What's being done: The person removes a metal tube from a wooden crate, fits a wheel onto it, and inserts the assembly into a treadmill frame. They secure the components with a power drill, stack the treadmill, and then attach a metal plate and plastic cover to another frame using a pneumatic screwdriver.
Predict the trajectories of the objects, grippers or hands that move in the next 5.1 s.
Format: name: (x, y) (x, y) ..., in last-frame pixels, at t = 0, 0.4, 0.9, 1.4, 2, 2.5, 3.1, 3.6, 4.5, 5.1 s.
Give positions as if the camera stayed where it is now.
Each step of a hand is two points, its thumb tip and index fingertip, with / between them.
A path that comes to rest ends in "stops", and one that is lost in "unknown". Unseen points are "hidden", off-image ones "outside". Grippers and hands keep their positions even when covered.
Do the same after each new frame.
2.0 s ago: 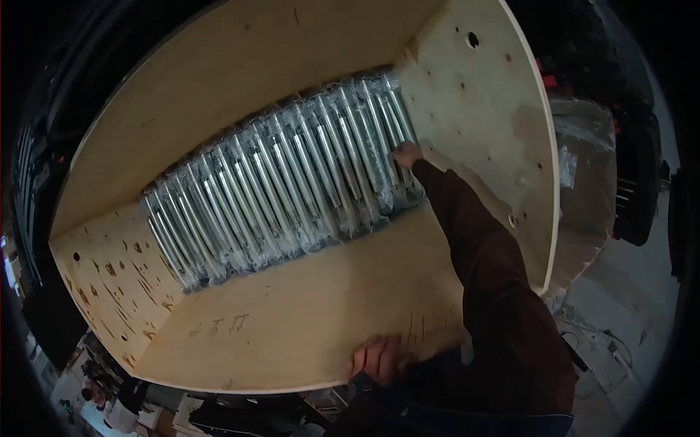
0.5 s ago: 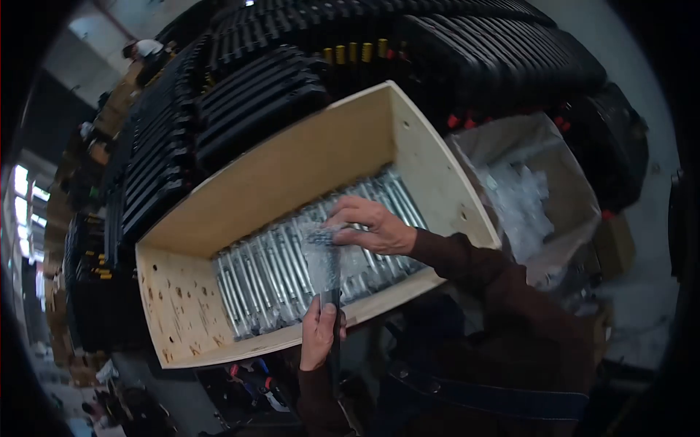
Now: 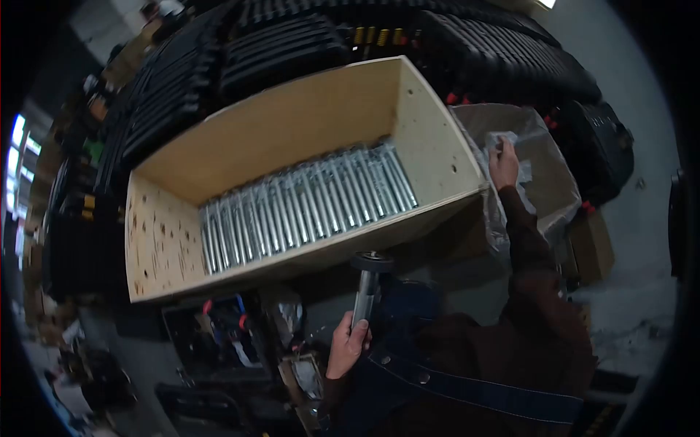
metal roller tube with black wheel: (362, 309) (290, 403) (237, 422) (247, 420) (224, 400) (238, 420) outside outside outside outside
black rubber drive belt loop: hidden hidden (190, 346) (191, 353) (205, 391) (219, 420) (233, 424) (155, 417) outside hidden
left hand: (366, 321)/(369, 318) (282, 386)/(291, 380) (233, 418)/(233, 409) (243, 419)/(245, 411) (217, 399)/(217, 392) (234, 415)/(230, 409) outside/(232, 429) (152, 419)/(155, 423) outside outside
right hand: (487, 148)/(491, 145) (249, 368)/(252, 376) (198, 351)/(197, 350) (191, 353)/(188, 352) (197, 386)/(201, 383) (218, 416)/(217, 412) (238, 422)/(233, 410) (164, 423)/(153, 418) outside outside

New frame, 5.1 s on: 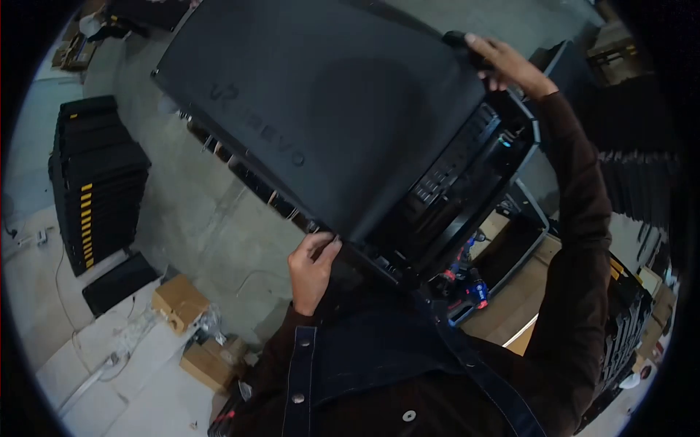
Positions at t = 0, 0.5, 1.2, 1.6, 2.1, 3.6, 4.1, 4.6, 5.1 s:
metal roller tube with black wheel: (457, 42) (483, 64) (494, 83) (496, 82) (498, 91) hidden (511, 90) stops
long black bolt: hidden hidden hidden hidden hidden (408, 297) (347, 307) (318, 302) (336, 297)
small metal washer: hidden hidden hidden hidden hidden hidden (316, 247) (318, 296) (336, 296)
left hand: (338, 244)/(334, 239) (342, 257)/(339, 252) (357, 262)/(350, 261) (374, 260)/(364, 259) (369, 259)/(362, 249) (312, 224)/(312, 223) (313, 245)/(313, 246) (314, 296)/(324, 289) (332, 291)/(338, 287)
right hand: (469, 37)/(470, 49) (507, 60)/(517, 90) (512, 82)/(514, 104) (517, 85)/(517, 102) (519, 95)/(530, 98) (414, 299)/(412, 294) (346, 314)/(348, 310) (316, 313)/(321, 310) (335, 307)/(340, 304)

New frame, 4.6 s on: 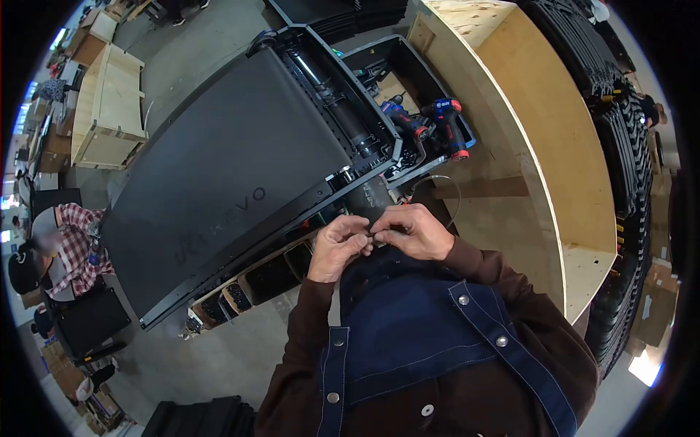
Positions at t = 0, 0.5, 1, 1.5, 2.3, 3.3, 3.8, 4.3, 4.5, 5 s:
long black bolt: (371, 233) (375, 216) (361, 157) (357, 160) hidden hidden hidden hidden hidden hidden
small metal washer: (366, 233) (372, 215) hidden hidden hidden hidden hidden hidden hidden hidden
blue cordless drill with long bit: (446, 116) (446, 116) (446, 116) (446, 116) (446, 116) (446, 118) (487, 125) (461, 141) (457, 132) (450, 118)
left hand: (363, 234)/(363, 225) (368, 219)/(367, 212) (340, 169)/(359, 160) (345, 165)/(356, 162) (345, 181)/(347, 164) (346, 179)/(359, 167) stops
right hand: (380, 237)/(378, 231) (383, 218)/(382, 213) (374, 163)/(371, 159) (374, 171)/(370, 163) (373, 169)/(367, 162) (445, 127)/(453, 122) (482, 140)/(478, 131) (464, 164)/(456, 157) (463, 154)/(457, 153) (457, 140)/(455, 140)

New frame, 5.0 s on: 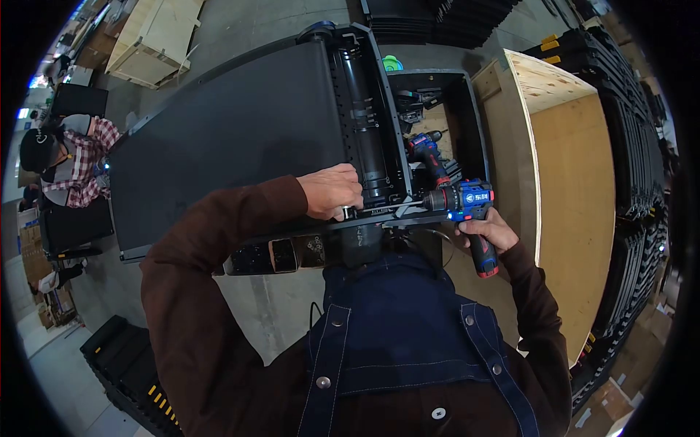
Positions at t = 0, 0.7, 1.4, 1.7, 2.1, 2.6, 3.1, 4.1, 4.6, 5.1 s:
blue cordless drill with long bit: (467, 201) (464, 201) (514, 190) (484, 169) stops
blue cordless drill with short bit: (424, 147) (424, 147) (424, 147) (424, 147) (428, 147) (444, 140) (488, 241) (438, 278) (468, 267) (486, 243)
small black screw: hidden hidden hidden hidden hidden hidden hidden (354, 273) (402, 252) (430, 226)
left hand: (339, 219)/(355, 210) (342, 219)/(358, 209) (339, 218)/(361, 211) (344, 222)/(367, 209) (339, 277)/(334, 270) (300, 270)/(299, 269) (291, 259)/(286, 254) (343, 271)/(353, 267) (392, 247)/(400, 246) (424, 221)/(427, 221)
right hand: (463, 227)/(462, 224) (459, 224)/(454, 219) (498, 205)/(498, 197) (473, 179)/(484, 173) (441, 170)/(455, 153) (444, 166)/(456, 142) (459, 266)/(462, 242) (411, 322)/(411, 284) (459, 294)/(460, 275) (488, 266)/(485, 238)

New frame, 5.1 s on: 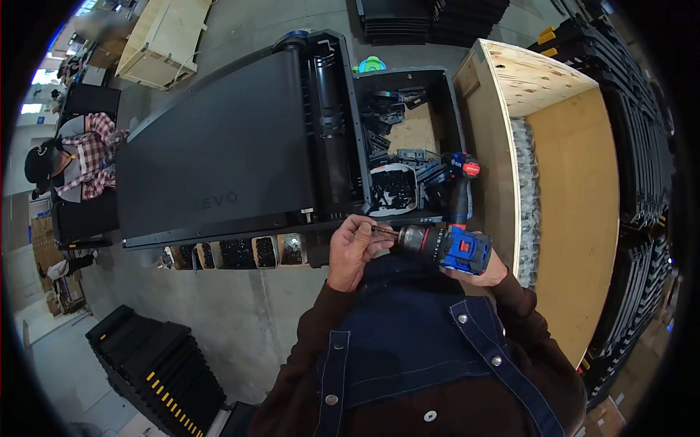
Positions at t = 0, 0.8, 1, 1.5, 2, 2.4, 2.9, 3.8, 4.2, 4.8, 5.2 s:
blue cordless drill with short bit: (455, 249) (476, 234) (476, 232) (477, 234) (501, 200) (511, 198) (519, 188) (522, 206) (522, 172) (505, 176) (487, 148)
small black screw: (374, 228) (412, 194) (412, 191) (417, 191) (443, 151) (464, 146) hidden hidden (477, 106) (466, 121) (429, 99)
black plastic bracket: hidden hidden hidden hidden hidden hidden hidden (411, 136) (350, 82) (339, 64) (344, 73)
left hand: (366, 223)/(372, 223) (406, 188)/(409, 187) (405, 188)/(408, 185) (414, 185)/(411, 186) (418, 142)/(417, 145) (412, 160)/(410, 159) (409, 162)/(411, 152) (416, 150)/(414, 146) (366, 95)/(351, 83) (347, 70)/(331, 61) (356, 83)/(335, 66)
right hand: (446, 274)/(444, 243) (461, 265)/(464, 234) (462, 260)/(465, 232) (470, 249)/(465, 213) (482, 220)/(479, 204) (491, 210)/(490, 196) (493, 200)/(492, 184) (499, 218)/(500, 193) (501, 193)/(498, 165) (483, 200)/(484, 175) (469, 175)/(466, 150)

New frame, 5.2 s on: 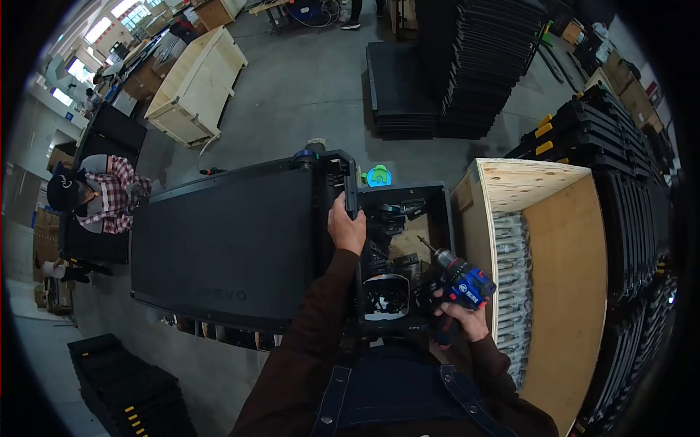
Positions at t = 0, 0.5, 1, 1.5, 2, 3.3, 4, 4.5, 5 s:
blue cordless drill with short bit: (465, 283) (396, 193) (376, 175) (355, 167) (414, 232) hidden hidden hidden hidden
left hand: (361, 212)/(344, 193) (358, 210)/(344, 192) (357, 210)/(342, 191) (357, 210)/(342, 191) (360, 209)/(344, 191) (226, 308)/(227, 302) (188, 302)/(181, 289) stops
right hand: (446, 306)/(447, 284) (399, 224)/(388, 204) (381, 204)/(377, 191) (374, 186)/(370, 179) (398, 256)/(403, 252) (348, 341)/(354, 330) (324, 300)/(316, 292) (328, 300)/(319, 293) (333, 299)/(326, 292)

